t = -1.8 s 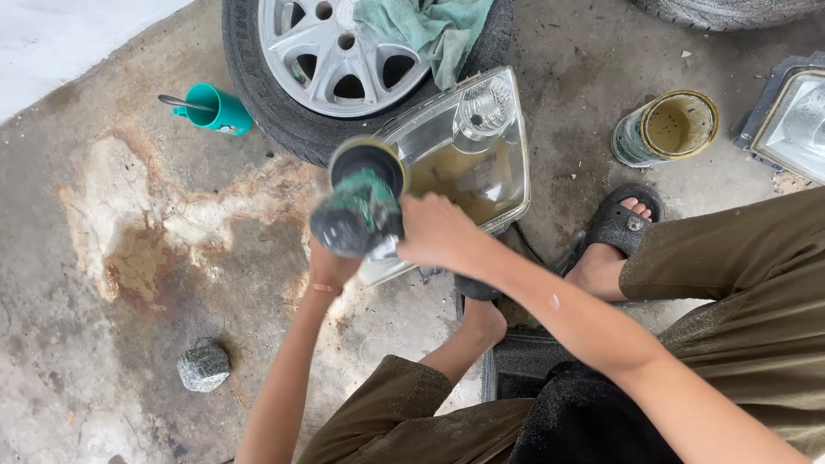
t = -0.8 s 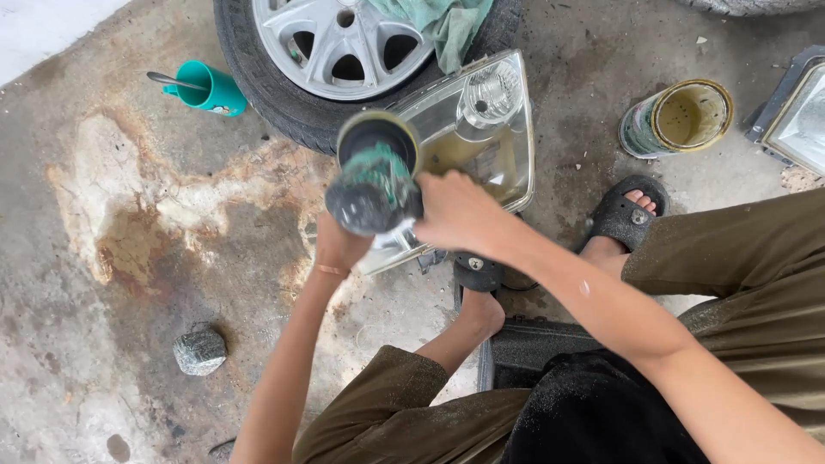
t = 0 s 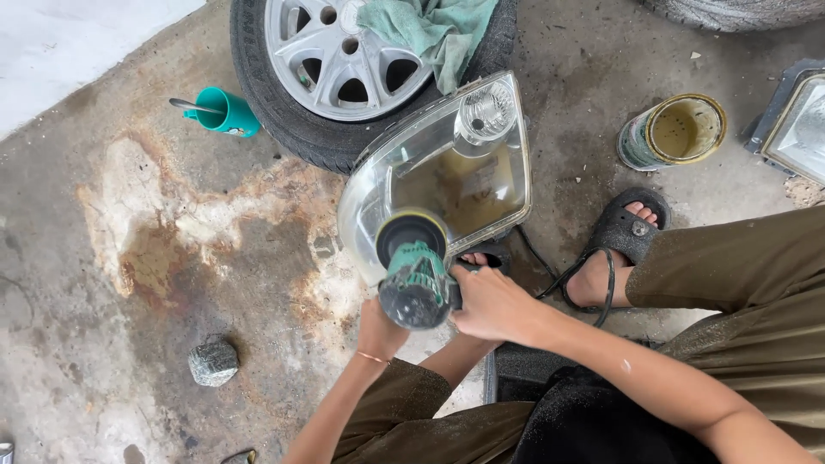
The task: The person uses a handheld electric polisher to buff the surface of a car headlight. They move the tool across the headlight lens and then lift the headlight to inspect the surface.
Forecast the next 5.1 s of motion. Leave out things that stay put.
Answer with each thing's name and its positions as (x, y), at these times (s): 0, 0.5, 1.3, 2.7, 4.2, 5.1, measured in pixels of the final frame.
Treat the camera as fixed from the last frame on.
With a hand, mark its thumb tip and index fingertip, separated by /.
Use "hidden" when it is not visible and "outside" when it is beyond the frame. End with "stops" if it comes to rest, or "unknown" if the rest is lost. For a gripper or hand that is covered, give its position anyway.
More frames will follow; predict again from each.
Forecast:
green and black electric polisher: (415, 276) (408, 169) (422, 136) (561, 66) (513, 200) (522, 229)
left hand: (409, 309)/(404, 315) (394, 217)/(391, 217) (408, 198)/(403, 200) (486, 125)/(480, 119) (463, 232)/(456, 226) (478, 245)/(480, 247)
right hand: (455, 315)/(453, 283) (453, 220)/(451, 202) (468, 200)/(465, 176) (576, 133)/(585, 142) (513, 265)/(517, 257) (523, 292)/(518, 280)

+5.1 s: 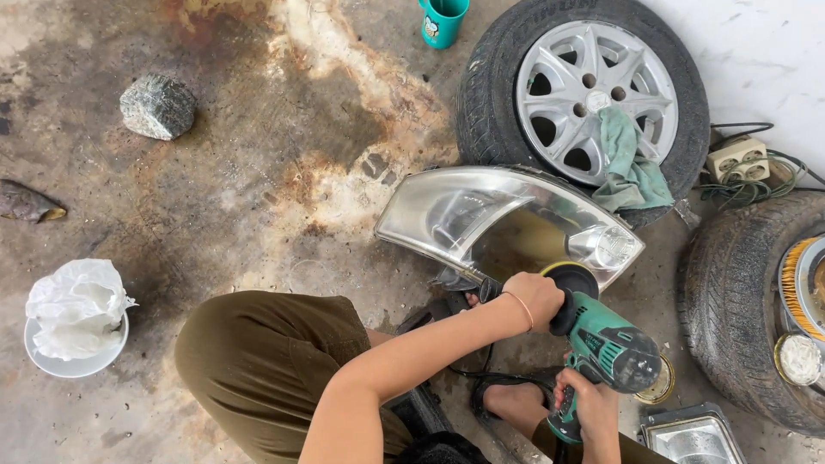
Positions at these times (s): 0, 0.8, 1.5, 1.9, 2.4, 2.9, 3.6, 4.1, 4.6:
green and black electric polisher: (599, 339) (557, 337) (490, 315) (483, 312) (473, 306) (465, 300) (519, 329) (556, 352) (660, 301)
left hand: (541, 312)/(536, 314) (504, 322)/(496, 319) (443, 324)/(445, 310) (444, 318)/(435, 312) (434, 320)/(429, 305) (426, 314)/(420, 301) (471, 325)/(467, 308) (514, 339)/(509, 324) (605, 289)/(597, 277)
right hand: (559, 373)/(561, 363) (533, 384)/(538, 404) (480, 361)/(490, 365) (481, 358)/(487, 349) (481, 351)/(486, 326) (475, 344)/(479, 323) (525, 375)/(522, 345) (548, 398)/(543, 401) (637, 343)/(639, 352)

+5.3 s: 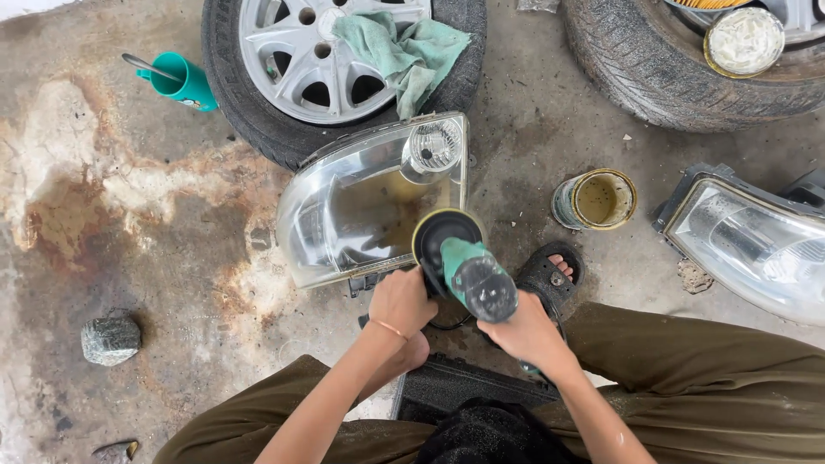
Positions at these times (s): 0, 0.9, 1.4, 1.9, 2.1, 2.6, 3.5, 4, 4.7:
green and black electric polisher: (469, 269) (459, 122) (470, 141) (425, 155) (433, 182) (440, 138) (462, 171) (463, 287) (424, 164)
left hand: (429, 297)/(421, 283) (409, 174)/(402, 163) (418, 187)/(408, 181) (386, 206)/(378, 202) (389, 217)/(382, 219) (398, 185)/(390, 181) (414, 211)/(405, 203) (424, 309)/(419, 300) (389, 209)/(384, 204)
right hand: (483, 315)/(490, 318) (475, 186)/(481, 192) (488, 204)/(497, 214) (462, 210)/(462, 192) (475, 226)/(474, 204) (482, 197)/(475, 186) (493, 233)/(490, 210) (484, 328)/(480, 310) (456, 226)/(455, 214)

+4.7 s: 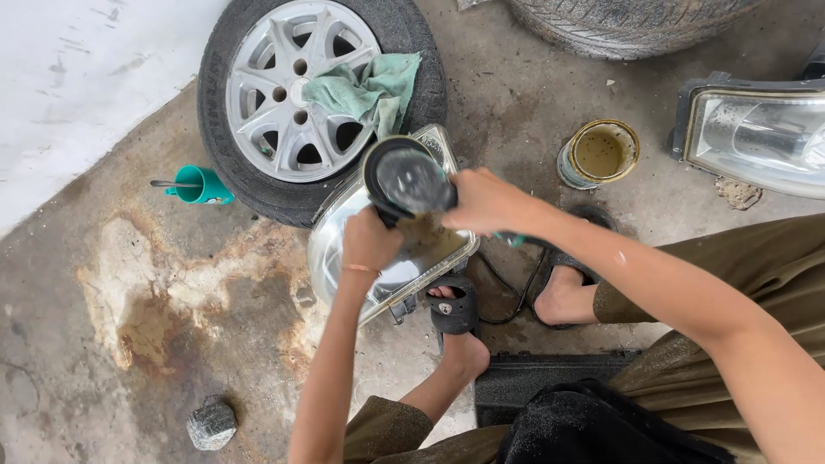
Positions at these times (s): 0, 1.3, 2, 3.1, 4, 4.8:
green and black electric polisher: (409, 180) (419, 292) (302, 214) (302, 232) (312, 215) (390, 284)
left hand: (395, 231)/(390, 228) (393, 280)/(394, 283) (393, 301)/(399, 307) (348, 271)/(352, 279) (350, 261)/(350, 261) (369, 241)/(369, 244)
right hand: (453, 226)/(451, 215) (463, 301)/(447, 276) (353, 222)/(362, 218) (347, 238)/(361, 236) (363, 231)/(377, 228) (436, 285)/(419, 261)

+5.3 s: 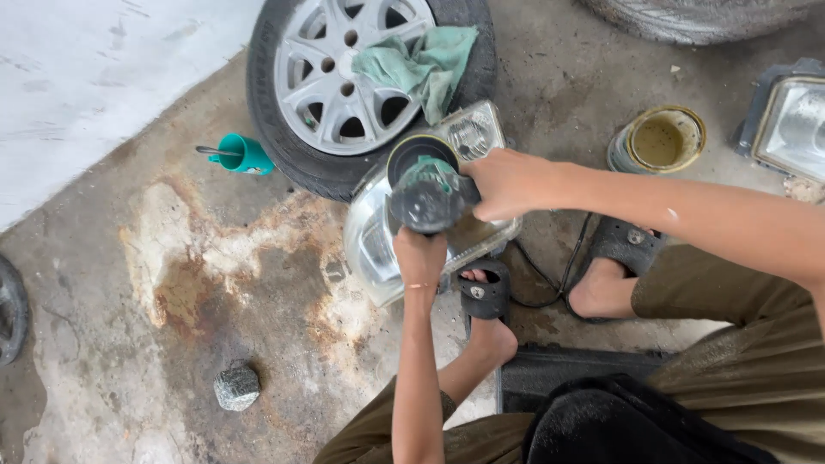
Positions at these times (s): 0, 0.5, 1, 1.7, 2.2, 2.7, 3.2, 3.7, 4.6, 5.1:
green and black electric polisher: (428, 191) (505, 288) (548, 243) (489, 292) (443, 313) (480, 286) (509, 274) (425, 319) (501, 278) (391, 274)
left hand: (431, 237)/(430, 240) (513, 320)/(496, 327) (534, 272)/(515, 272) (489, 311)/(474, 316) (449, 336)/(442, 348) (483, 307)/(468, 313) (502, 306)/(490, 298) (437, 344)/(437, 351) (503, 311)/(493, 306) (413, 306)/(412, 309)
right hand: (484, 207)/(476, 193) (561, 309)/(541, 285) (590, 285)/(592, 254) (533, 322)/(527, 290) (476, 329)/(466, 311) (519, 313)/(516, 300) (545, 312)/(545, 292) (467, 336)/(462, 315) (539, 307)/(539, 290) (434, 292)/(439, 283)

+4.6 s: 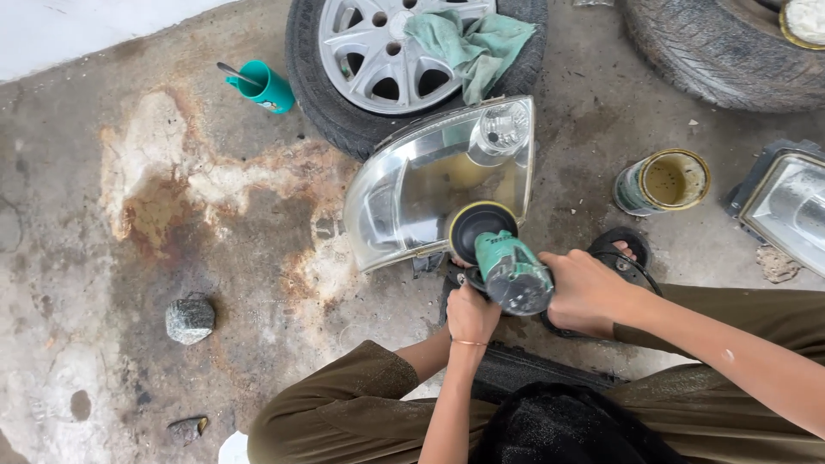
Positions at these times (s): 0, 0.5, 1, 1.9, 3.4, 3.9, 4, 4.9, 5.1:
green and black electric polisher: (504, 263) (400, 233) (393, 160) (406, 133) (401, 281) (388, 138) (395, 133) (475, 112) (488, 180)
left hand: (494, 297)/(485, 292) (410, 271)/(408, 274) (396, 216)/(395, 216) (412, 197)/(409, 195) (423, 305)/(422, 305) (394, 202)/(392, 199) (398, 198)/(395, 195) (450, 177)/(445, 174) (468, 232)/(465, 230)
right hand: (541, 293)/(542, 279) (443, 257)/(447, 251) (435, 191)/(451, 194) (456, 159)/(471, 167) (442, 277)/(445, 269) (440, 169)/(450, 170) (448, 161)/(460, 167) (524, 154)/(523, 146) (539, 203)/(527, 195)

